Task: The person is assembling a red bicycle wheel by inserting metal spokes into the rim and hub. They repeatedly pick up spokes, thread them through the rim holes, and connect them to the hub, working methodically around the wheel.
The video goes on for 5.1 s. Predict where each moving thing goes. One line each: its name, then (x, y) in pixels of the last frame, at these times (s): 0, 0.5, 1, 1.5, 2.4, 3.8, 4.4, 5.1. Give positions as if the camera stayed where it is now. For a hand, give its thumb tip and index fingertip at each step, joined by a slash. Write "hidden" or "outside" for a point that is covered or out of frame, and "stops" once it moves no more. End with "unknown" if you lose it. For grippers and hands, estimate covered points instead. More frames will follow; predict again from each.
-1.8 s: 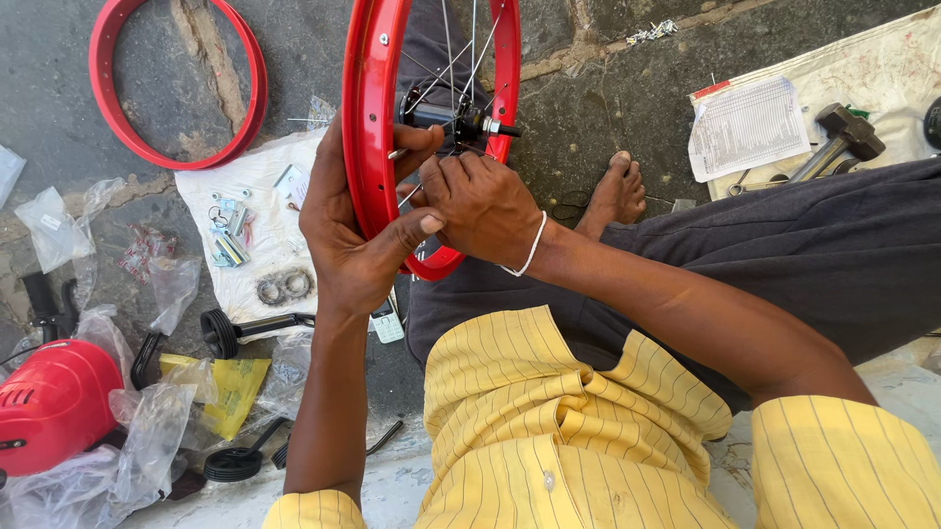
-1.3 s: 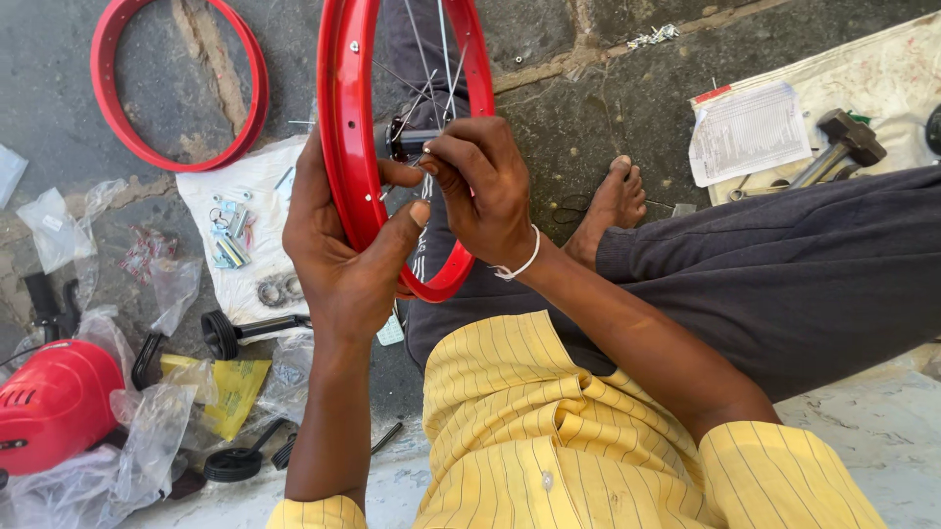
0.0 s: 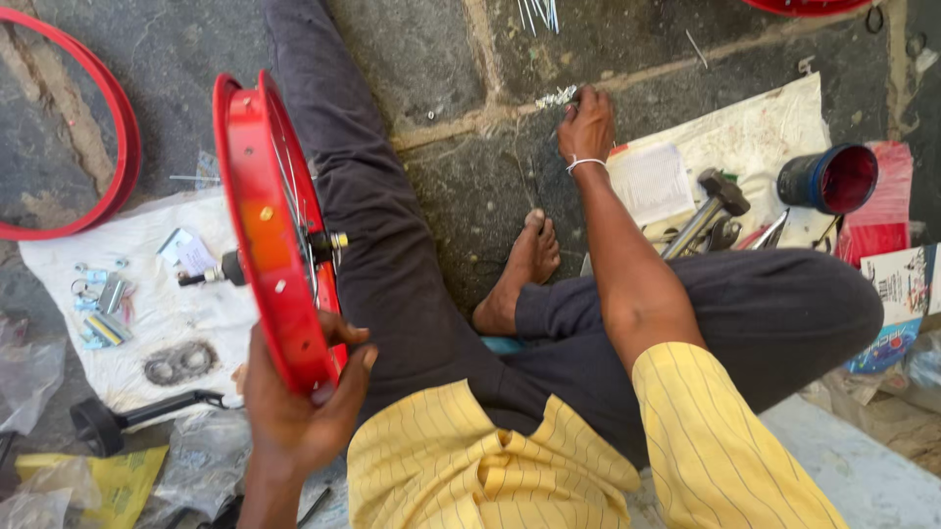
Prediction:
red bicycle wheel with black hub and spokes: (279, 242) (285, 223) (307, 273) (263, 326) (319, 281) (308, 257) (317, 269) (314, 290)
left hand: (369, 348)/(324, 321) (375, 343)/(311, 310) (398, 374)/(344, 337) (394, 396)/(341, 358) (224, 407)/(192, 345) (200, 427)/(165, 370) (201, 432)/(174, 371) (210, 429)/(176, 376)
right hand: (572, 106)/(578, 97) (564, 82)/(566, 77) (363, 349)/(327, 340) (335, 410)/(263, 399) (266, 370)/(232, 373) (407, 199)/(404, 183) (404, 209)/(404, 192) (278, 392)/(249, 392)

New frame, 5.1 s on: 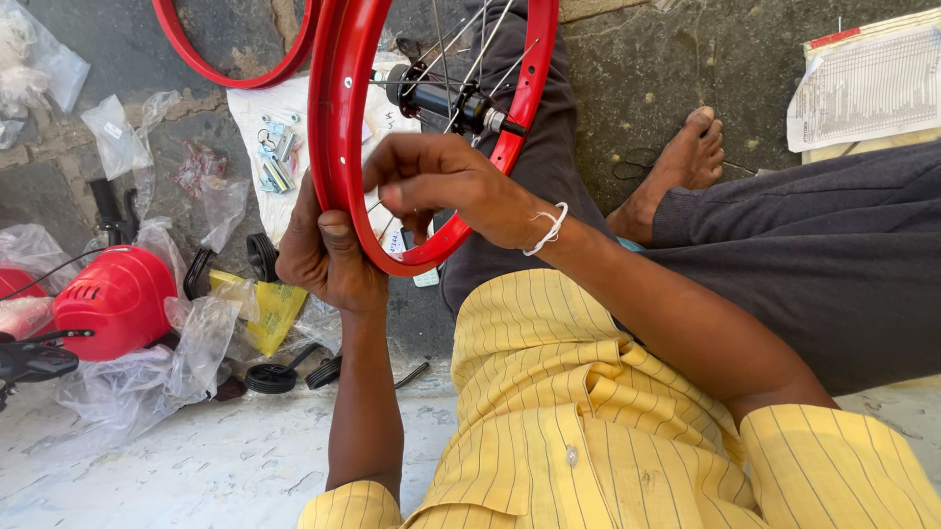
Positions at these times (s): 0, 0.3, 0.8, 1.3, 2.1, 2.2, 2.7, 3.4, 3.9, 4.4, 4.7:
red bicycle wheel with black hub and spokes: (435, 103) (440, 98) (448, 60) (467, 25) (447, 51) (434, 52) (413, 48) (458, 88) (434, 102) stops
small silver spoke nipple: hidden hidden hidden hidden hidden hidden hidden (515, 147) (495, 157) hidden hidden
left hand: (329, 217)/(305, 168) (339, 212)/(314, 160) (495, 211)/(428, 182) (511, 178)/(487, 157) (526, 182)/(498, 148) (524, 182)/(496, 148) (512, 169)/(480, 132) (563, 162)/(524, 118) (551, 161)/(523, 118) (556, 170)/(532, 127) (539, 177)/(510, 128)
right hand: (390, 193)/(365, 191) (377, 190)/(357, 208) (457, 160)/(415, 117) outside outside outside outside (522, 148)/(504, 131) (518, 160)/(475, 119) (512, 166)/(481, 139) (506, 173)/(489, 158)

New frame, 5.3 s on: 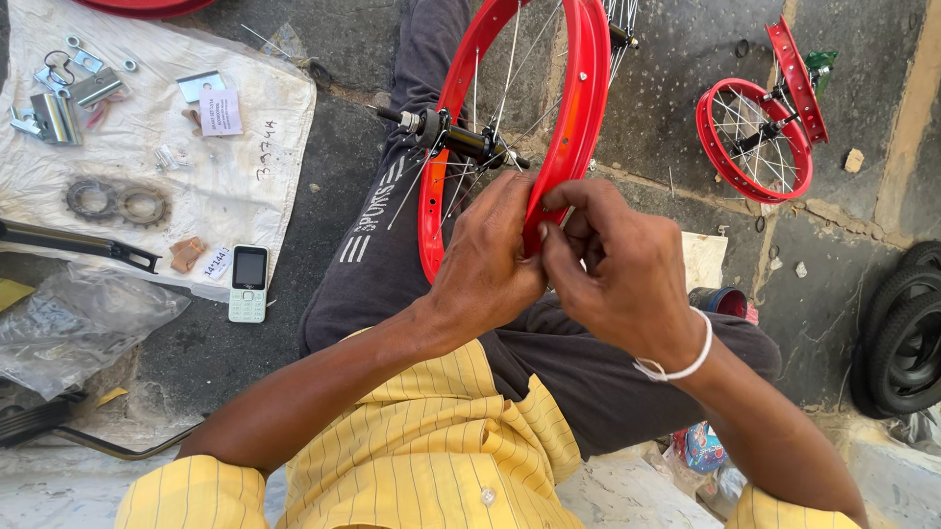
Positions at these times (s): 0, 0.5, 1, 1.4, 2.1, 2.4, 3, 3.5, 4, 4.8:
red bicycle wheel with black hub and spokes: (510, 135) (518, 132) (478, 140) (473, 138) (479, 130) (504, 118) (473, 107) (484, 115) (481, 109) (513, 126)
left hand: (546, 228)/(554, 186) (447, 209)/(432, 157) (371, 209)/(350, 151) (350, 206)/(324, 151) (360, 220)/(333, 178) (441, 161)/(423, 170) (466, 172)/(442, 156) (479, 180)/(458, 160) (466, 176)/(444, 183) (479, 210)/(437, 178)
right hand: (548, 228)/(555, 200) (449, 214)/(433, 203) (413, 208)/(385, 162) (417, 207)/(385, 180) (424, 239)/(418, 154) (503, 194)/(504, 187) (396, 183)/(395, 167) (412, 176)/(403, 165) (410, 181)/(424, 147) (417, 127)/(439, 53)

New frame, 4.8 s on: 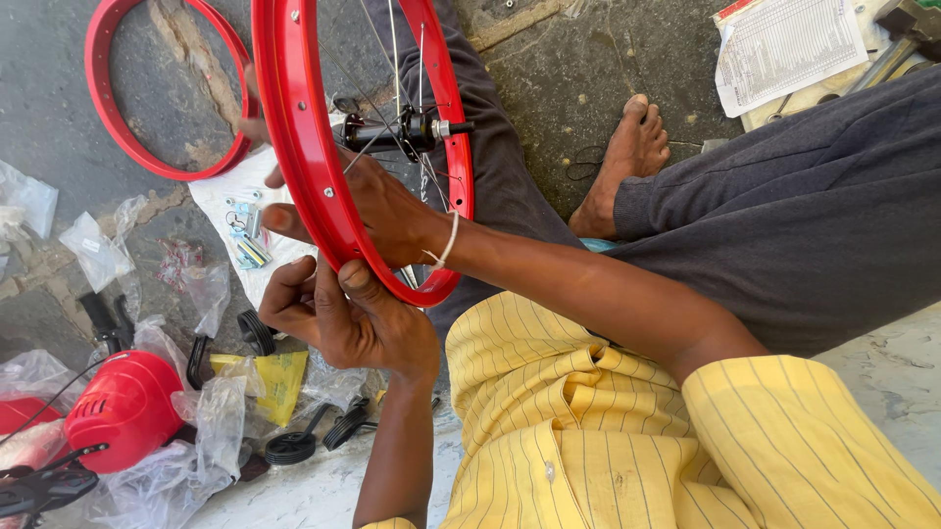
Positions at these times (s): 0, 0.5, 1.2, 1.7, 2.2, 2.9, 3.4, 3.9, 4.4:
red bicycle wheel with black hub and spokes: (368, 129) (351, 109) (368, 118) (381, 119) (355, 109) (377, 120) (346, 108) (342, 135) (339, 117)
left hand: (355, 269)/(335, 240) (425, 227)/(360, 207) (440, 254)/(375, 216) (392, 221)/(252, 101) (447, 244)/(312, 186) (462, 252)/(340, 206) (443, 272)/(299, 223) (408, 241)/(234, 164) (378, 211)/(205, 146)
right hand: (272, 229)/(252, 139) (417, 189)/(420, 184) (433, 174)/(396, 129) (431, 185)/(429, 158) (392, 171)/(408, 147) (413, 204)/(426, 193) (414, 175)/(397, 118) (393, 222)/(364, 187) (367, 145)/(373, 128)

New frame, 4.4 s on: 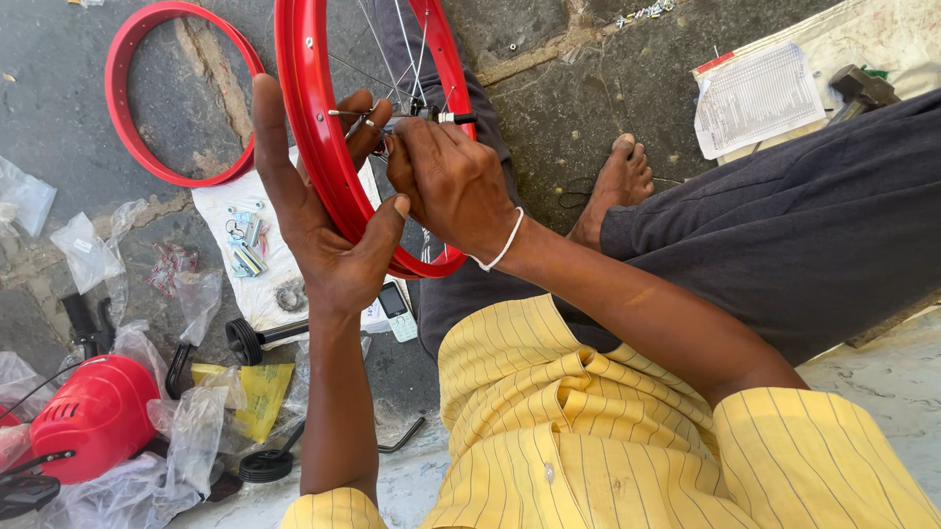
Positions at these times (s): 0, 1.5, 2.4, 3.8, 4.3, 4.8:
red bicycle wheel with black hub and spokes: (379, 115) (332, 147) (385, 155) (367, 150) (379, 110) (360, 154)
left hand: (403, 199)/(272, 119) (390, 264)/(363, 194) (432, 220)/(381, 188) (438, 270)/(389, 232) (459, 221)/(407, 181) (474, 237)/(412, 169)
right hand: (396, 145)/(404, 131) (401, 207)/(391, 184) (396, 201)/(404, 183) outside outside (424, 195)/(371, 157)

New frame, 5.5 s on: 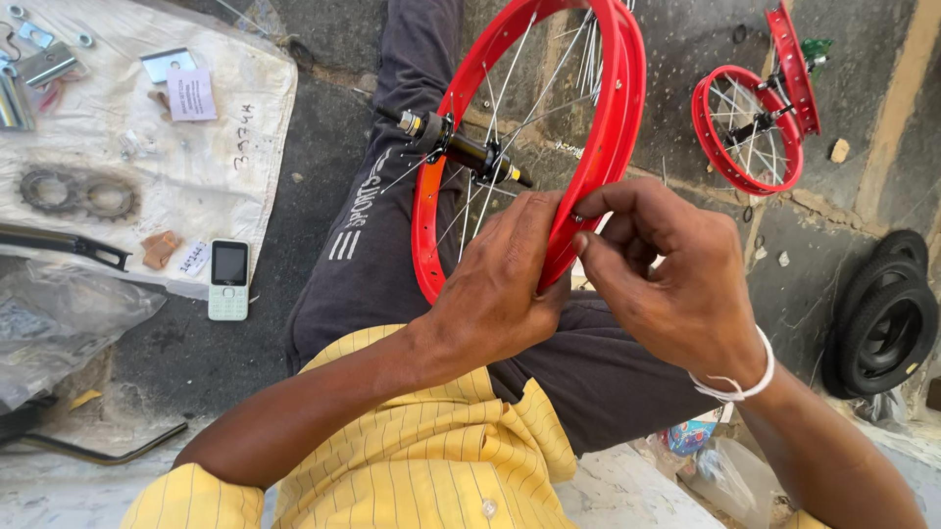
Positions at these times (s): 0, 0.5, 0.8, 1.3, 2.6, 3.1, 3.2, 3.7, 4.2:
red bicycle wheel with black hub and spokes: (525, 150) (535, 151) (561, 167) (537, 147) (538, 147) (539, 134) (540, 137) (523, 123) (540, 128)
small silver spoke nipple: (575, 219) (576, 222) (542, 235) hidden hidden hidden hidden hidden hidden
left hand: (563, 268)/(569, 200) (560, 277)/(568, 198) (539, 268)/(545, 218) (389, 179)/(421, 157) (424, 260)/(410, 175) (490, 231)/(474, 192) (495, 232)/(481, 198) (484, 221)/(487, 172) (458, 234)/(465, 178)
right hand: (584, 223)/(589, 208) (585, 235)/(591, 215) (603, 163)/(613, 163) (483, 11)/(472, 19) (502, 15)/(498, 50) unknown

